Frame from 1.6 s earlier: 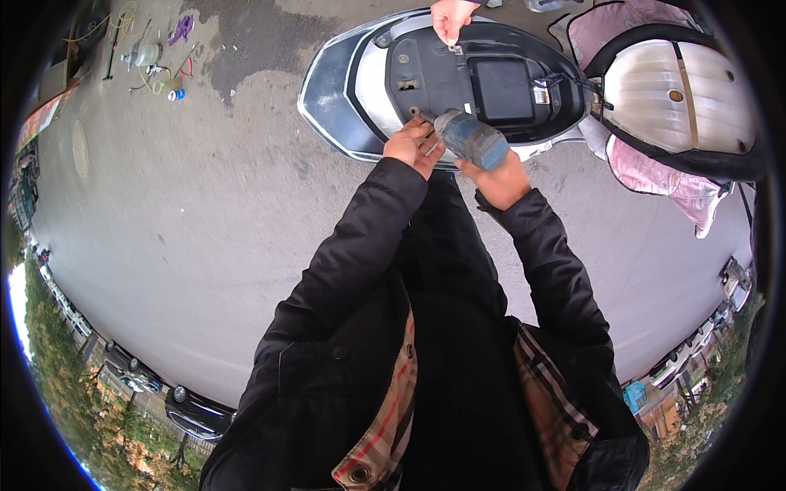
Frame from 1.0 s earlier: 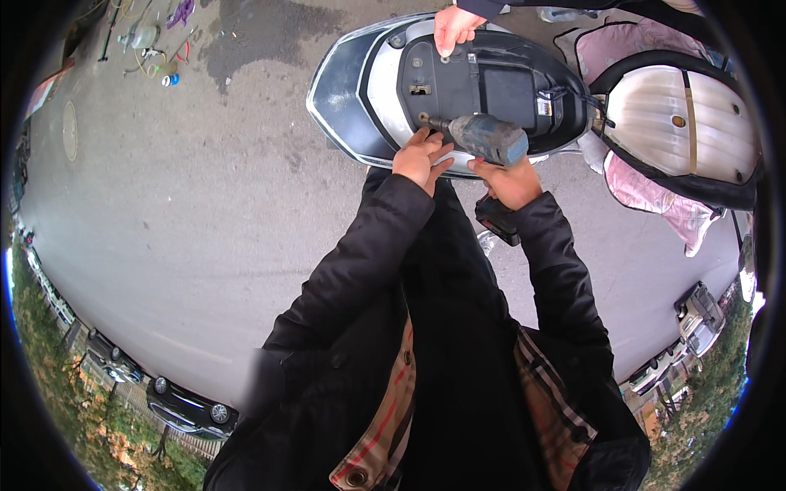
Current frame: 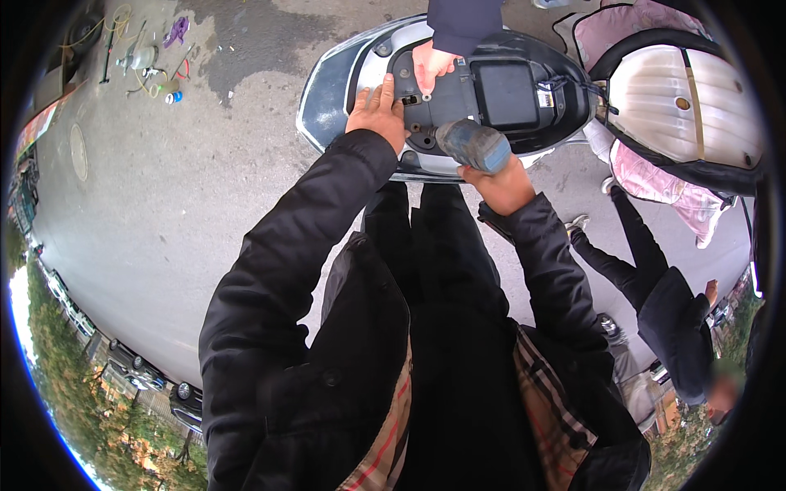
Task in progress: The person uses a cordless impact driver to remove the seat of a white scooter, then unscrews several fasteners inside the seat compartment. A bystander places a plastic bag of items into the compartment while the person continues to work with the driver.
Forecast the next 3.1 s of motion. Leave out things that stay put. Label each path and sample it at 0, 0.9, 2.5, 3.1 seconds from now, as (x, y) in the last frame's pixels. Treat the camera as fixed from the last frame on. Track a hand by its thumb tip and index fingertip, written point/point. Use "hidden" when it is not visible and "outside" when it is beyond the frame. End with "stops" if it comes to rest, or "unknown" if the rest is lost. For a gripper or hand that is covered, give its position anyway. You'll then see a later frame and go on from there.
blue-gray cordless impact driver: (476, 147) (497, 153) (497, 133) (499, 133)
left hand: (405, 131)/(396, 100) (402, 127)/(394, 92) (405, 129)/(415, 104) (406, 128)/(415, 105)
right hand: (464, 170)/(468, 156) (484, 167)/(467, 160) (474, 152)/(483, 154) (478, 152)/(484, 157)

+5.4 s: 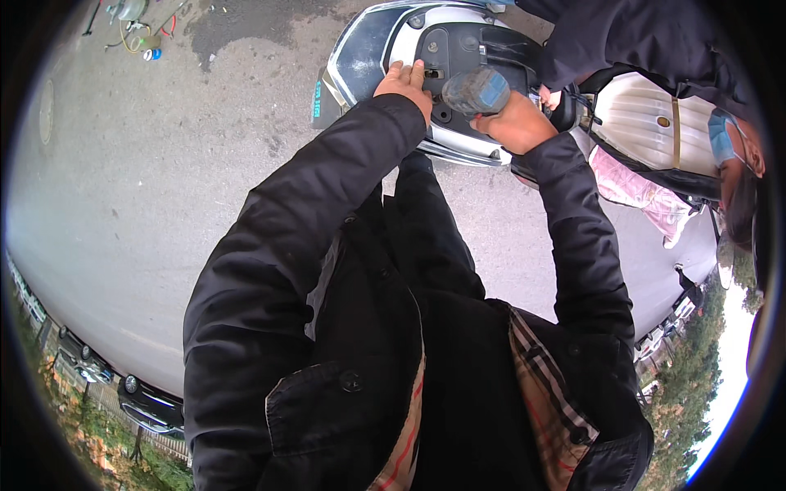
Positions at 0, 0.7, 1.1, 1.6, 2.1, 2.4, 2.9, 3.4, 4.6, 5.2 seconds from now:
blue-gray cordless impact driver: (476, 93) (466, 95) (444, 90) (442, 91) (451, 97) (467, 91) (475, 93) (474, 93) (504, 49) (495, 36)
left hand: (422, 103)/(423, 89) (416, 101)/(418, 80) (394, 153)/(404, 81) (374, 137)/(400, 85) (387, 138)/(408, 86) (396, 131)/(416, 84) (406, 119)/(420, 84) (400, 141)/(421, 84) (411, 107)/(418, 84) (411, 109)/(419, 86)
right hand: (476, 120)/(483, 112) (471, 125)/(481, 115) (458, 116)/(468, 114) (458, 119)/(464, 116) (463, 120)/(475, 119) (473, 118)/(484, 113) (476, 121)/(480, 112) (475, 119)/(483, 113) (484, 73)/(494, 76) (479, 62)/(489, 72)

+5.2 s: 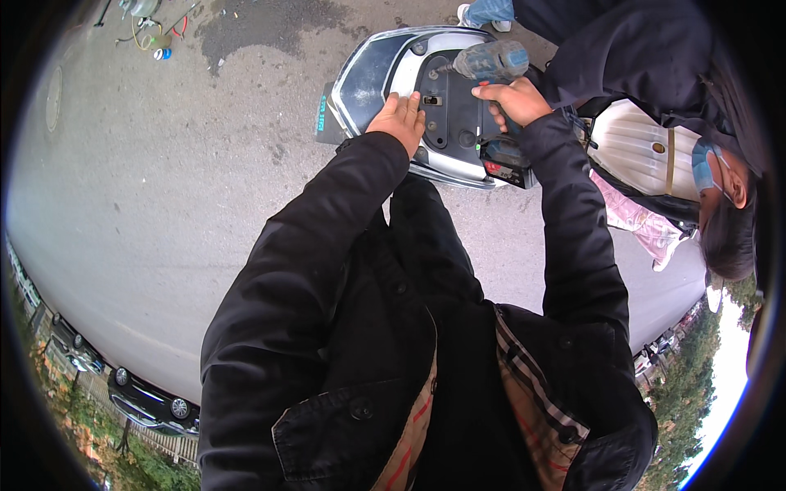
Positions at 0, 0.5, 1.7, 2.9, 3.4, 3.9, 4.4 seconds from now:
blue-gray cordless impact driver: (494, 65) (473, 69) (472, 67) (466, 63) (469, 65) (490, 62) (482, 68)

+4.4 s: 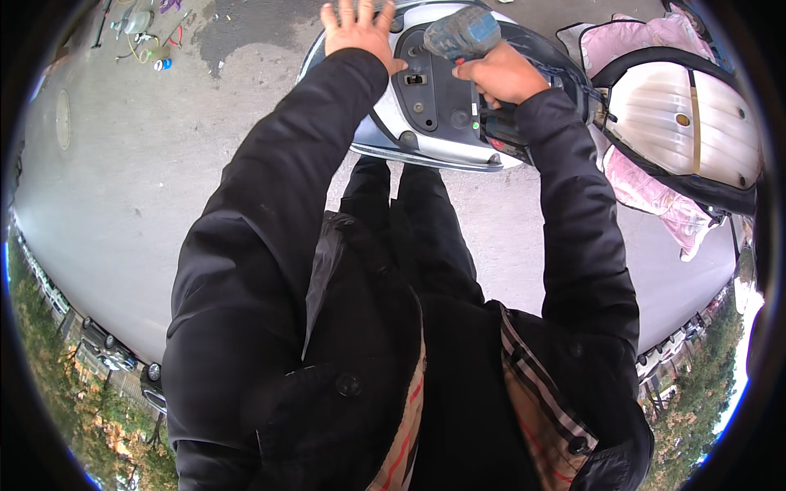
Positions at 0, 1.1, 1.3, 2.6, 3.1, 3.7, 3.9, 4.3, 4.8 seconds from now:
blue-gray cordless impact driver: (464, 37) (443, 33) (441, 35) (541, 249) (540, 261) (582, 248) (630, 229) (638, 188) (659, 192)
left hand: (399, 62)/(387, 6) (400, 51)/outside (400, 52)/outside (427, 144)/(429, 102) (562, 191)/(579, 149) (526, 138)/(521, 120) (551, 116)/(544, 88) (456, 13)/outside (477, 72)/(461, 52)
right hand: (460, 72)/(467, 75) (452, 66)/(468, 69) (452, 65)/(469, 66) (517, 251)/(523, 245) (521, 270)/(528, 260) (564, 255)/(569, 244) (611, 227)/(613, 227) (616, 198)/(624, 190) (638, 192)/(644, 191)

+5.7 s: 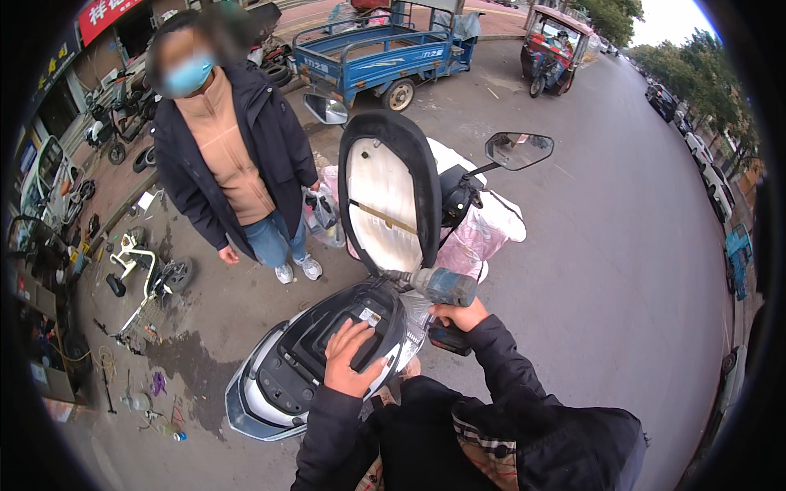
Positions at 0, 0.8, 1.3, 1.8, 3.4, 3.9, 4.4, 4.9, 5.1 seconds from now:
blue-gray cordless impact driver: (447, 290) (385, 315) (417, 324) (423, 319) (384, 292) (381, 284) stops
left hand: (376, 363)/(366, 336) (275, 418)/(176, 360) (270, 438)/(138, 418) (237, 379)/(232, 368) (270, 364)/(243, 361) stops
right hand: (432, 311)/(437, 308) (384, 338)/(385, 330) (417, 343)/(418, 339) (416, 339)/(417, 336) (375, 303)/(378, 307) (373, 298)/(377, 301) stops

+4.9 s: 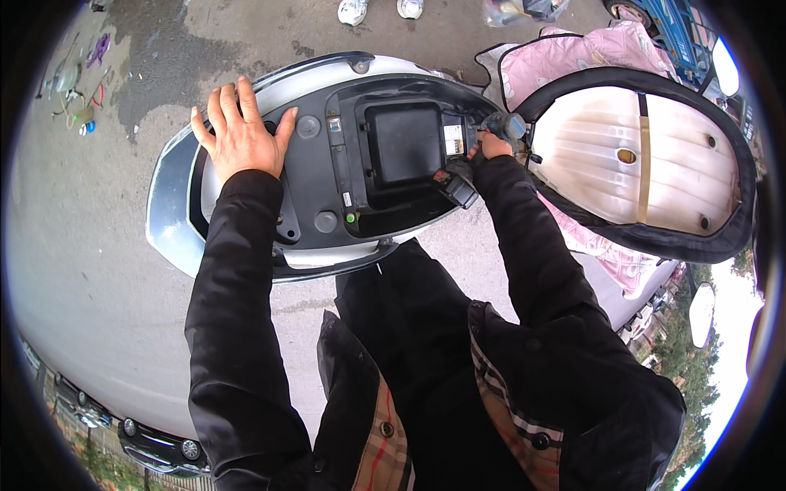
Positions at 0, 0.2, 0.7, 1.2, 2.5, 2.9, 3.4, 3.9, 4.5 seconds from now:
blue-gray cordless impact driver: (502, 128) (505, 127) (504, 130) (505, 138) (489, 180) (490, 179) (490, 177) (485, 170) (495, 177)
right hand: (479, 133)/(476, 136) (481, 131)/(479, 135) (481, 133)/(477, 137) (480, 138)/(478, 143) (469, 163)/(466, 168) (470, 162)/(467, 166) (468, 161)/(463, 167) (464, 153)/(457, 157) (477, 159)/(472, 164)

